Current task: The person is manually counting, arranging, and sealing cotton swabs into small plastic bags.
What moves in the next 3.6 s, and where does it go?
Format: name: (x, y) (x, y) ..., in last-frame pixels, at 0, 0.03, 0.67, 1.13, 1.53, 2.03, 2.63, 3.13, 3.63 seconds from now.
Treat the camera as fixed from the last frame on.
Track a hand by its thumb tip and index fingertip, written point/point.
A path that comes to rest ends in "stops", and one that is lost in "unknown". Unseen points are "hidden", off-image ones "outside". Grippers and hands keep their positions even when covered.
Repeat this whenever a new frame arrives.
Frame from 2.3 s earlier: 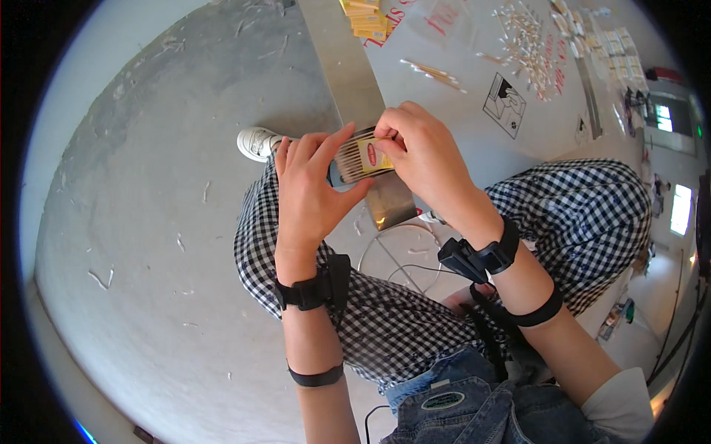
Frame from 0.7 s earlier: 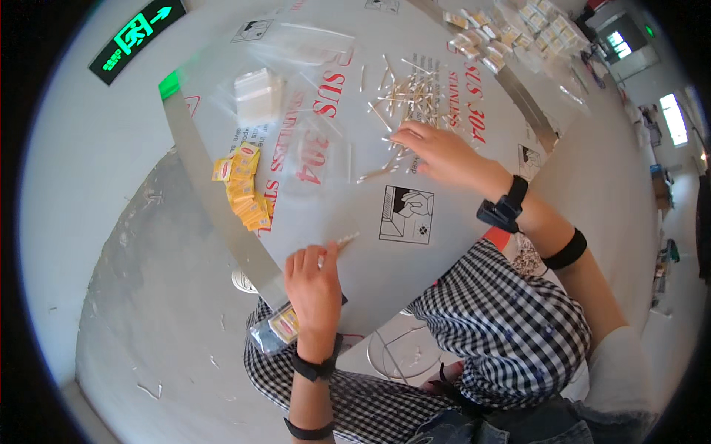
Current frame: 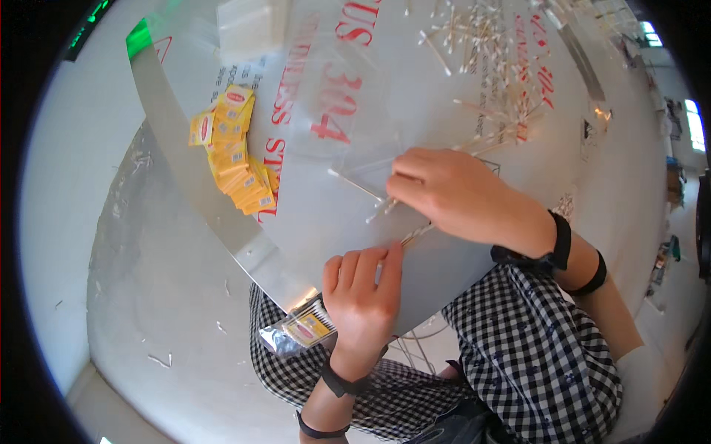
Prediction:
left hand: (388, 261)/(395, 249) (389, 261)/(395, 250) (377, 267)/(362, 246) (378, 266)/(370, 218) (383, 259)/(383, 238) (352, 252)/(349, 233) (392, 251)/(394, 229) (380, 262)/(384, 242) (392, 256)/(393, 234)
right hand: (413, 198)/(411, 192) (410, 211)/(410, 204) (501, 200)/(488, 164) (481, 186)/(479, 179) (462, 173)/(465, 168) (437, 239)/(416, 211) (445, 215)/(439, 201) (476, 184)/(477, 177) (418, 213)/(418, 205)

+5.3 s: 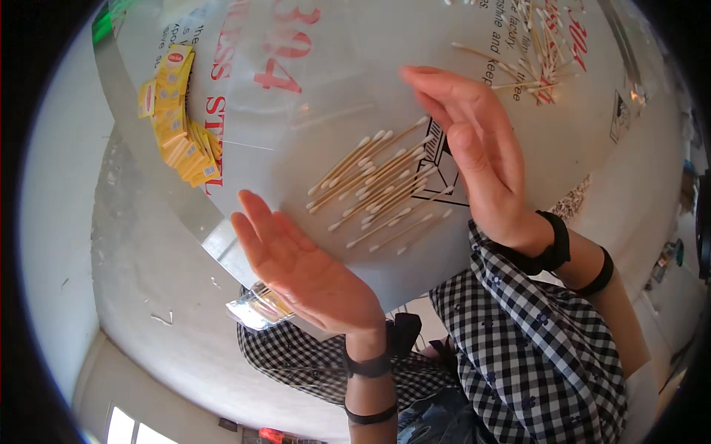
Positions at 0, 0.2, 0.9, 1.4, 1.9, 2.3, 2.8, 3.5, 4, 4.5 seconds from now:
left hand: (272, 265)/(233, 211) (286, 249)/(258, 174) (432, 247)/(326, 207) (356, 228)/(263, 182) (265, 242)/(251, 156) (283, 271)/(269, 167) (411, 277)/(394, 268) (396, 284)/(359, 271) (461, 248)/(380, 207) unknown
right hand: (466, 121)/(424, 71) (450, 135)/(399, 83) (498, 149)/(476, 77) (464, 159)/(413, 86) (423, 123)/(359, 79) (449, 154)/(378, 101) (448, 211)/(452, 203) (447, 204)/(455, 198) (469, 181)/(463, 184) (458, 192)/(456, 196)

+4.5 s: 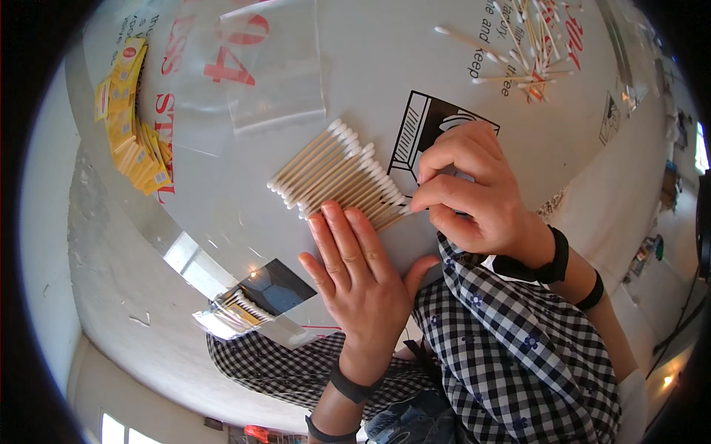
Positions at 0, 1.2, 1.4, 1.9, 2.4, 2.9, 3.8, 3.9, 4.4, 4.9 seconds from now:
large bunch of cotton swabs: hidden hidden hidden hidden hidden (342, 183) (367, 202) stops
small bunch of cotton swabs: hidden hidden hidden hidden hidden hidden (297, 164) (298, 147) (306, 116) (306, 116)
single cotton swab: hidden hidden hidden hidden hidden hidden hidden hidden (392, 226) (412, 212)
right hand: (432, 196)/(430, 203) (427, 184)/(408, 187) (425, 184)/(404, 186) (420, 177)/(397, 176) (408, 172)/(394, 171) (405, 164)/(376, 159) (340, 145)/(333, 142) (350, 139)/(341, 126) (425, 207)/(419, 204) (446, 205)/(440, 196)

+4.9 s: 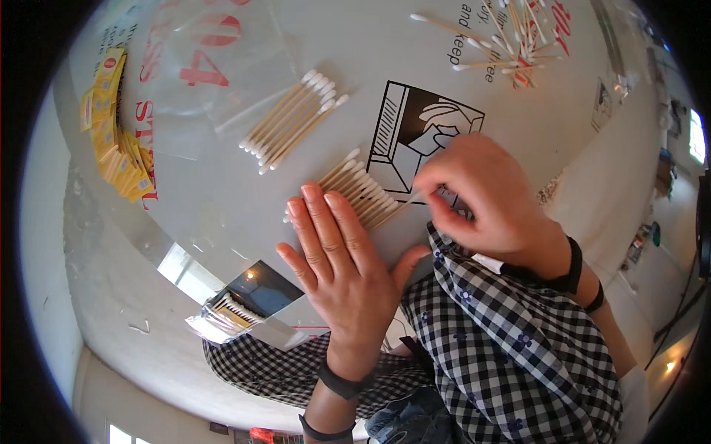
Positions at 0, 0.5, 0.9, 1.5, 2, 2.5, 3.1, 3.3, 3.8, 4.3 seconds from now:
large bunch of cotton swabs: (351, 194) (348, 199) (348, 199) (343, 196) (340, 190) (346, 182) (340, 249) (337, 255) (311, 264) (274, 271)
left hand: (427, 242)/(323, 191) (415, 242)/(283, 174) (408, 234)/(293, 169) (370, 193)/(301, 155) (373, 211)/(309, 163) (390, 204)/(309, 163) (380, 257)/(316, 225) (374, 268)/(317, 232) (259, 307)/(215, 258) (225, 330)/(186, 264)
right hand: (435, 198)/(427, 189) (560, 223)/(561, 210) (541, 210)/(539, 203) (552, 241)/(551, 232) (569, 299)/(573, 292) (614, 374)/(622, 369) (372, 230)/(326, 173) (339, 222)/(320, 172) (304, 222)/(264, 183) (253, 235)/(220, 196)

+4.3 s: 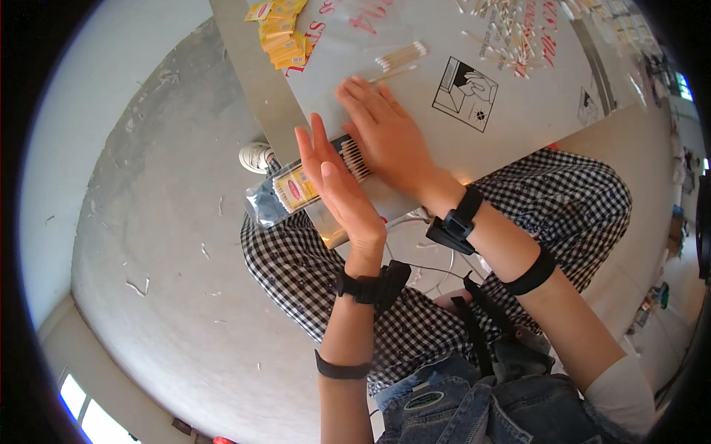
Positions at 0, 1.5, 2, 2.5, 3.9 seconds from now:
clear bag of swabs with yellow label: (284, 192) (322, 171) (331, 168) (333, 169) (286, 183)
large bunch of cotton swabs: (358, 158) (349, 157) (343, 162) (337, 165) hidden
left hand: (322, 159)/(296, 126) (293, 140)/(304, 158) (304, 137)/(311, 161) (308, 137)/(310, 161) (344, 139)/(335, 120)
right hand: (352, 126)/(344, 91) (348, 117)/(337, 90) (340, 126)/(321, 97) (338, 131)/(311, 109) unknown

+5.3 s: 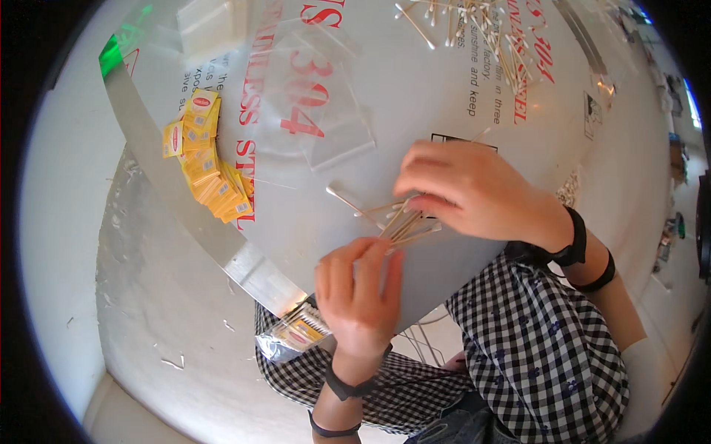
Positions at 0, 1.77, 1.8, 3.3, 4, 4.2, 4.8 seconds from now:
small bunch of cotton swabs: (400, 224) (407, 202) (408, 202) hidden (400, 204) stops
left hand: (382, 253)/(382, 231) (461, 223)/(373, 178) (464, 224)/(376, 180) unknown
right hand: (421, 199)/(417, 190) (439, 180)/(442, 169) (439, 181)/(442, 170) (464, 180)/(456, 164) (459, 170)/(404, 124) (452, 180)/(394, 131) (426, 224)/(397, 144)

